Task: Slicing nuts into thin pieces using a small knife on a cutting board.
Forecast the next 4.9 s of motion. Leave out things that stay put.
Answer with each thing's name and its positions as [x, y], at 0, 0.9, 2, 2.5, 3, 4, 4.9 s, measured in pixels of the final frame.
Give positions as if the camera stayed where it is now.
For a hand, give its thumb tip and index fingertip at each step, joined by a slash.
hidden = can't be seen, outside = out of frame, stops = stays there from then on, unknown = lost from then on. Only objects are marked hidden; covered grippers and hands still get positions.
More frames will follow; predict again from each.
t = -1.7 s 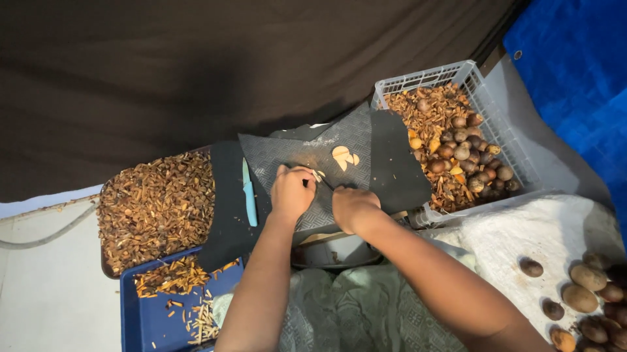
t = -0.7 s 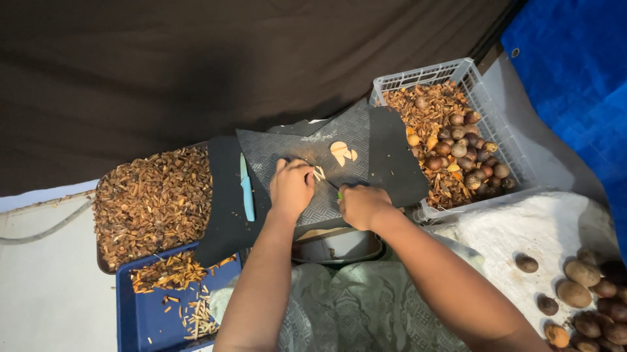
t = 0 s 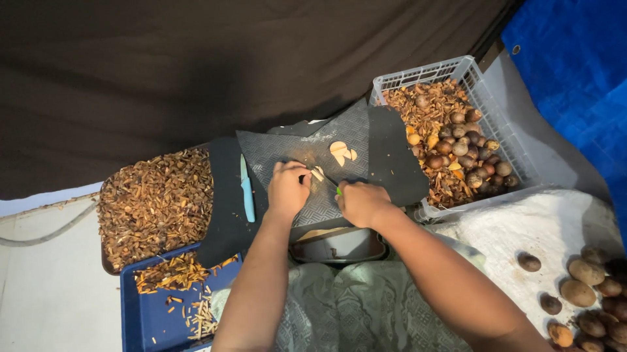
green-handled knife: [336, 186] [332, 186] [341, 173] [339, 174] [337, 175] stops
left hand: [308, 180]/[310, 176] [310, 181]/[314, 179] [317, 181]/[316, 180] [318, 185]/[317, 186] [314, 185]/[313, 185] [198, 290]/[194, 291] [328, 151]/[332, 138]
right hand: [340, 197]/[346, 196] [344, 201]/[347, 197] [349, 189]/[355, 179] [345, 191]/[353, 179] [339, 189]/[353, 179] [344, 186]/[355, 178] [346, 186]/[358, 182]

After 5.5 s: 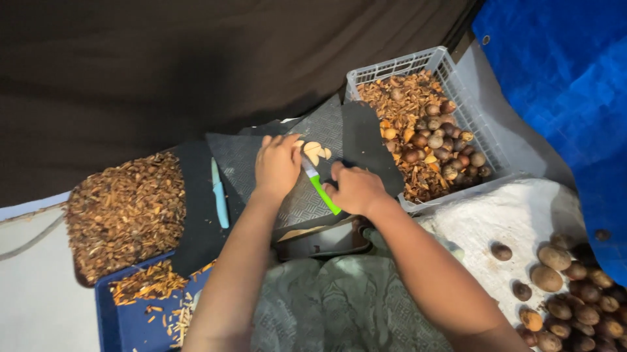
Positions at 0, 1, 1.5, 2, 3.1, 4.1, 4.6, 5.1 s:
pale nut slices: [299, 144] [287, 168] [296, 167] stops
left hand: [298, 152]/[297, 139] [289, 177]/[285, 173] [294, 175]/[291, 172] [294, 175]/[294, 172] stops
right hand: [327, 186]/[337, 181] [316, 193]/[322, 187] [317, 191]/[321, 184] [317, 194]/[323, 187] [322, 193]/[323, 191] stops

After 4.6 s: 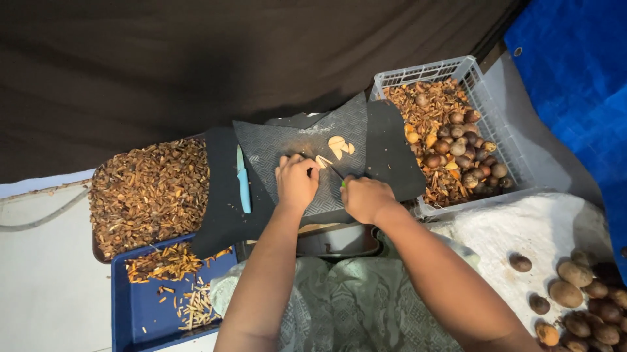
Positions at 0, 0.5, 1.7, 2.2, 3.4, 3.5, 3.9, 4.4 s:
green-handled knife: [342, 179] [338, 178] [333, 176] [333, 179] [351, 169] [350, 169] [348, 171] [347, 173]
pale nut slices: [321, 161] [322, 162] [322, 164] [322, 165] [323, 167] [323, 168] [321, 168] [248, 163]
left hand: [315, 171]/[318, 171] [317, 171]/[319, 171] [316, 174]/[320, 171] [316, 173]/[320, 174] [318, 171]/[319, 166] [318, 171]/[316, 169] [317, 171]/[313, 172] [245, 172]/[250, 171]

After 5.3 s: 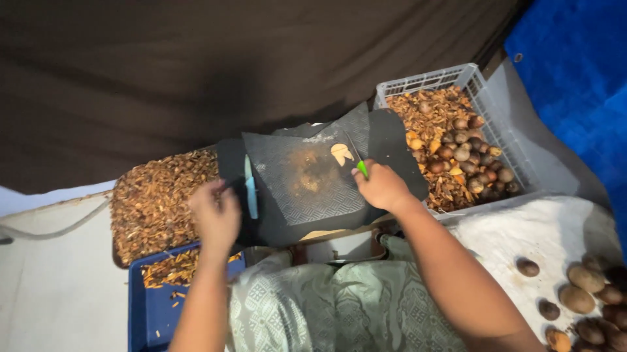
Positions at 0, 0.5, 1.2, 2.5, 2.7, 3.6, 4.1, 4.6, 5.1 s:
green-handled knife: [360, 163] [362, 158] [351, 166] [341, 180] stops
pale nut slices: [339, 151] [343, 144] [314, 155] [324, 164] stops
left hand: [227, 197]/[222, 188] [338, 153]/[342, 144] [312, 162]/[313, 148] [322, 173]/[322, 171] stops
right hand: [359, 174]/[364, 177] [357, 170]/[365, 172] [350, 178]/[356, 180] [343, 189]/[349, 189] [343, 190]/[350, 189] [347, 191]/[354, 192] [348, 191]/[353, 192] [345, 189]/[353, 191] [343, 191]/[351, 195]

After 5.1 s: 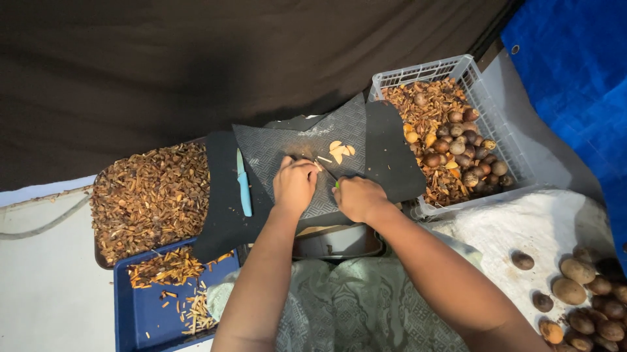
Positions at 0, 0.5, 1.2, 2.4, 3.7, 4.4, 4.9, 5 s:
green-handled knife: [335, 181] [331, 179] [331, 179] [345, 177] [350, 173] [355, 167] stops
pale nut slices: [318, 165] [320, 167] [321, 167] [321, 165] [322, 168] [303, 161] [180, 280] [183, 305]
left hand: [315, 175]/[318, 173] [317, 176]/[319, 176] [318, 177]/[319, 176] [317, 175]/[317, 175] [320, 173]/[316, 174] [302, 167]/[302, 167] [185, 281]/[184, 282] [188, 300]/[185, 303]
right hand: [338, 190]/[345, 194] [344, 197]/[347, 195] [347, 197]/[349, 195] [346, 188]/[353, 190] [351, 185]/[358, 183] [355, 178]/[359, 177] [358, 175]/[365, 174] [358, 175]/[364, 174]

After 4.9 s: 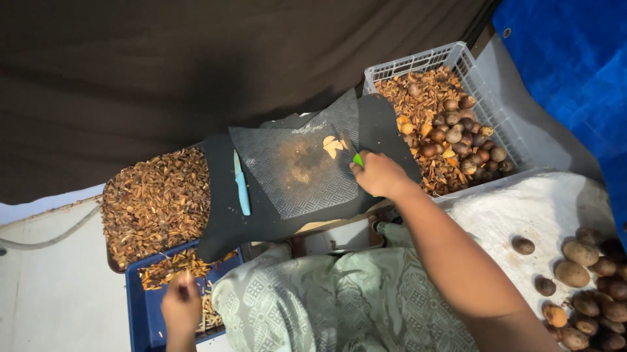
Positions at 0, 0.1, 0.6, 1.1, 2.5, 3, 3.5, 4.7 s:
green-handled knife: [356, 155] [356, 157] [353, 155] [361, 151] [325, 167] [326, 170] [325, 170] [327, 175]
pale nut slices: [187, 278] [191, 302] hidden hidden hidden hidden hidden hidden
pale nut slices: [331, 150] [331, 150] [331, 150] [331, 150] [302, 158] [313, 158] [313, 160] [315, 163]
left hand: [192, 278]/[191, 280] [196, 298]/[193, 300] [201, 246]/[200, 270] [319, 164]/[318, 162] [305, 166]/[302, 161] [316, 167]/[313, 166] [313, 168]/[314, 167] [313, 172]/[316, 170]
right hand: [356, 168]/[363, 167] [356, 168]/[363, 166] [354, 167]/[361, 166] [360, 160]/[363, 163] [335, 178]/[322, 160] [338, 181]/[327, 165] [338, 184]/[326, 169] [344, 185]/[329, 171]

